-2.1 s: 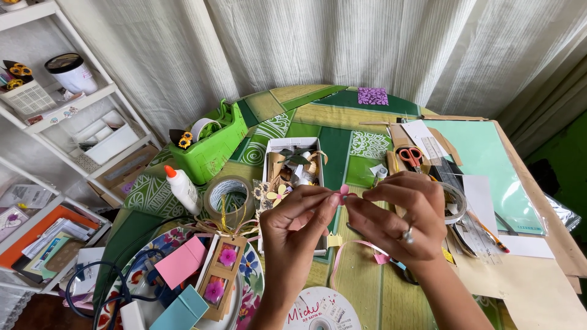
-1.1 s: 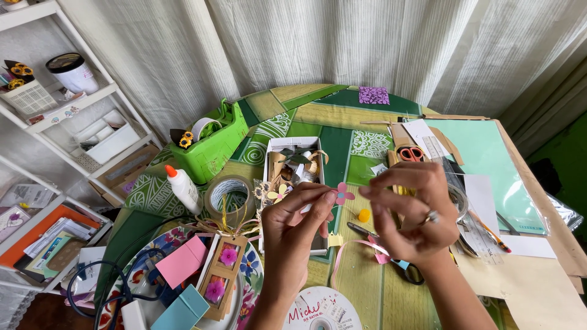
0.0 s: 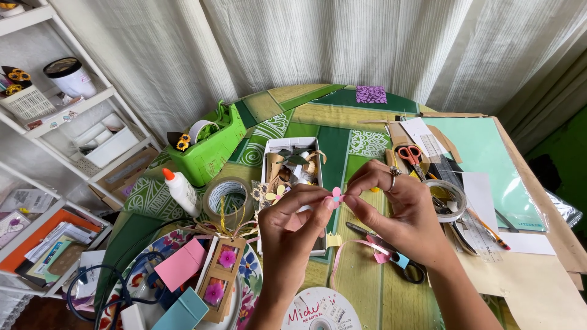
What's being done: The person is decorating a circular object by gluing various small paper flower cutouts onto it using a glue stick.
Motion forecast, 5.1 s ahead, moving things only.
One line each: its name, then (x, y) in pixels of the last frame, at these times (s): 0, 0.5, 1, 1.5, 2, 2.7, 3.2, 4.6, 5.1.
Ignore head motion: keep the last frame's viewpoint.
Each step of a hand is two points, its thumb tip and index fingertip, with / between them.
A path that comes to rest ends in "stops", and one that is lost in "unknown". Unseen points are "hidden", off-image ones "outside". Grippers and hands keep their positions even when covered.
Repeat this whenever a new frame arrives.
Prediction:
pink paper flower with blue center: (337, 197) (337, 196) (303, 223) (295, 224) stops
white round spool of pink ribbon: (320, 323) (320, 323) (320, 323) (320, 323) (320, 323) outside (375, 329) outside outside
left hand: (331, 202)/(338, 201) (310, 195)/(325, 184) (231, 191)/(250, 188) (236, 192)/(261, 190) (223, 197)/(250, 197) (221, 202)/(248, 205) (233, 203)/(258, 207) (317, 329)/(328, 314) (315, 324)/(313, 322)
right hand: (348, 200)/(349, 205) (348, 199)/(348, 204) (311, 221)/(314, 220) (311, 220)/(314, 224) (313, 313)/(290, 265) (341, 289)/(335, 293) (356, 291)/(347, 292) outside/(358, 321) outside/(359, 322)

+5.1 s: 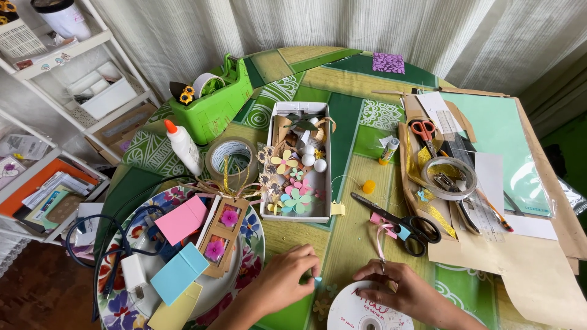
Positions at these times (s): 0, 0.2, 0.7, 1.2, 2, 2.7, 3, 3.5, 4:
white round spool of pink ribbon: (371, 324) (366, 322) (340, 298) stops
light blue paper flower: (317, 280) (316, 273) (307, 240) (314, 256) stops
left hand: (311, 282)/(310, 280) (307, 274)/(313, 270) (299, 247)/(299, 226) (310, 264)/(311, 244) (314, 261)/(316, 262) (315, 268)/(312, 273) (313, 265)/(307, 270) stops
right hand: (361, 295)/(355, 283) (355, 293)/(348, 281) (324, 267)/(320, 243) (317, 262)/(313, 255) (324, 263)/(318, 250) (320, 266)/(317, 265) (327, 232)/(323, 231) (314, 200)/(282, 202) (303, 188)/(285, 193)

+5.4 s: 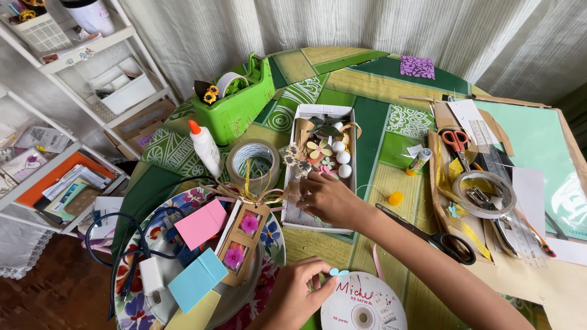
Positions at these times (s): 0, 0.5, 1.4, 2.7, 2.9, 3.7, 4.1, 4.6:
light blue paper flower: (338, 273) (302, 238) (301, 241) (296, 250) (297, 250) (287, 240) stops
tiny pink paper flower cutout: hidden (307, 198) (310, 231) (309, 239) (310, 238) hidden hidden hidden
left hand: (335, 279)/(329, 283) (308, 247)/(308, 246) (297, 240)/(308, 244) (306, 247)/(308, 237) (307, 249)/(310, 239) (301, 244)/(307, 246) stops
right hand: (301, 211)/(299, 205) (310, 200)/(306, 200) (314, 229)/(312, 232) (314, 242)/(310, 240) (314, 242)/(309, 240) (319, 213)/(323, 217) (408, 163)/(445, 141) (416, 155)/(416, 146)

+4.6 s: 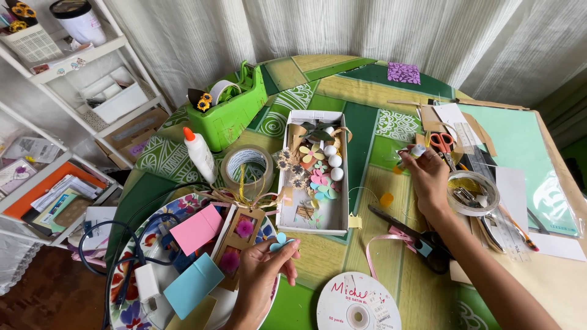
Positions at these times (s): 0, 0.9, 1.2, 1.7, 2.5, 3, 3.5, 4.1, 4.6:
light blue paper flower: (282, 242) (297, 254) stops
glue stick with orange base: (410, 158) (345, 262) (344, 263) (343, 266) (365, 234) (407, 169) (401, 169) (392, 181) (392, 181)
left hand: (294, 246)/(300, 249) (310, 259)/(313, 264) (313, 262)/(314, 273) (313, 262)/(314, 276) (310, 259)/(316, 262) stops
right hand: (402, 158)/(403, 149) (338, 278)/(335, 258) (335, 279)/(331, 260) (333, 282)/(331, 262) (361, 248)/(362, 234) (413, 169)/(406, 165) (398, 180)/(400, 171) (399, 197)/(402, 185) (344, 229)/(348, 229)

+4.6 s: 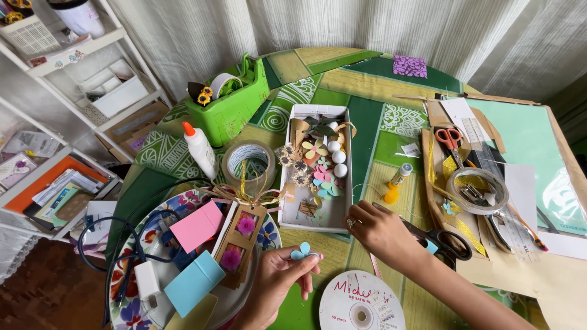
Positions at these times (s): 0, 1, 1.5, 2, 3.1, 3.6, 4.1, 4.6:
light blue paper flower: (304, 252) (305, 253) (305, 254) (306, 253) (311, 262) (320, 258) stops
left hand: (315, 259)/(323, 261) (315, 260)/(324, 262) (317, 260)/(324, 263) (316, 260)/(324, 263) (326, 272)/(314, 261) (317, 259)/(323, 261) stops
right hand: (349, 226)/(353, 227) (352, 217)/(353, 218) (361, 224)/(351, 219) (334, 261)/(331, 254) (326, 265)/(325, 268) (331, 256)/(329, 257) (324, 261)/(323, 254) (322, 260)/(327, 256)

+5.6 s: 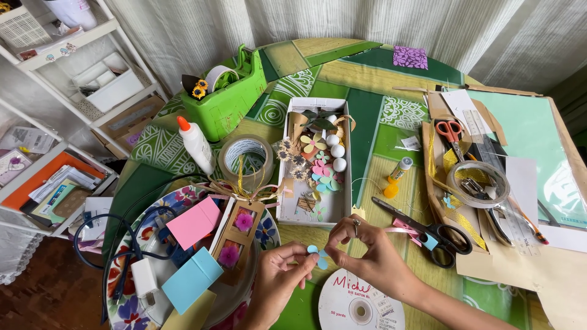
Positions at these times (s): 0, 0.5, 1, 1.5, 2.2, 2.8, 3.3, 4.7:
light blue paper flower: (317, 256) (317, 255) (326, 202) (313, 213) stops
tiny pink paper flower cutout: (322, 253) (322, 252) (317, 231) (313, 213) (313, 213) (313, 213) (313, 213) hidden
tiny blue paper flower cutout: hidden hidden hidden hidden hidden hidden (329, 151) (293, 234)
white cardboard box of craft decorations: (316, 161) (316, 161) (316, 161) (316, 161) (316, 161) (316, 161) (316, 161) (321, 179)
left hand: (318, 259)/(319, 265) (318, 258)/(318, 266) (300, 244)/(304, 231) (298, 245)/(305, 239) (302, 249)/(309, 248) (303, 249)/(310, 247) (301, 248)/(309, 246) (290, 240)/(299, 242)
right hand: (327, 251)/(331, 253) (327, 251)/(329, 252) (335, 205)/(331, 198) (333, 166)/(341, 152) (326, 135)/(317, 120) (345, 142)/(343, 145) (333, 148)/(330, 148) (331, 241)/(335, 238)

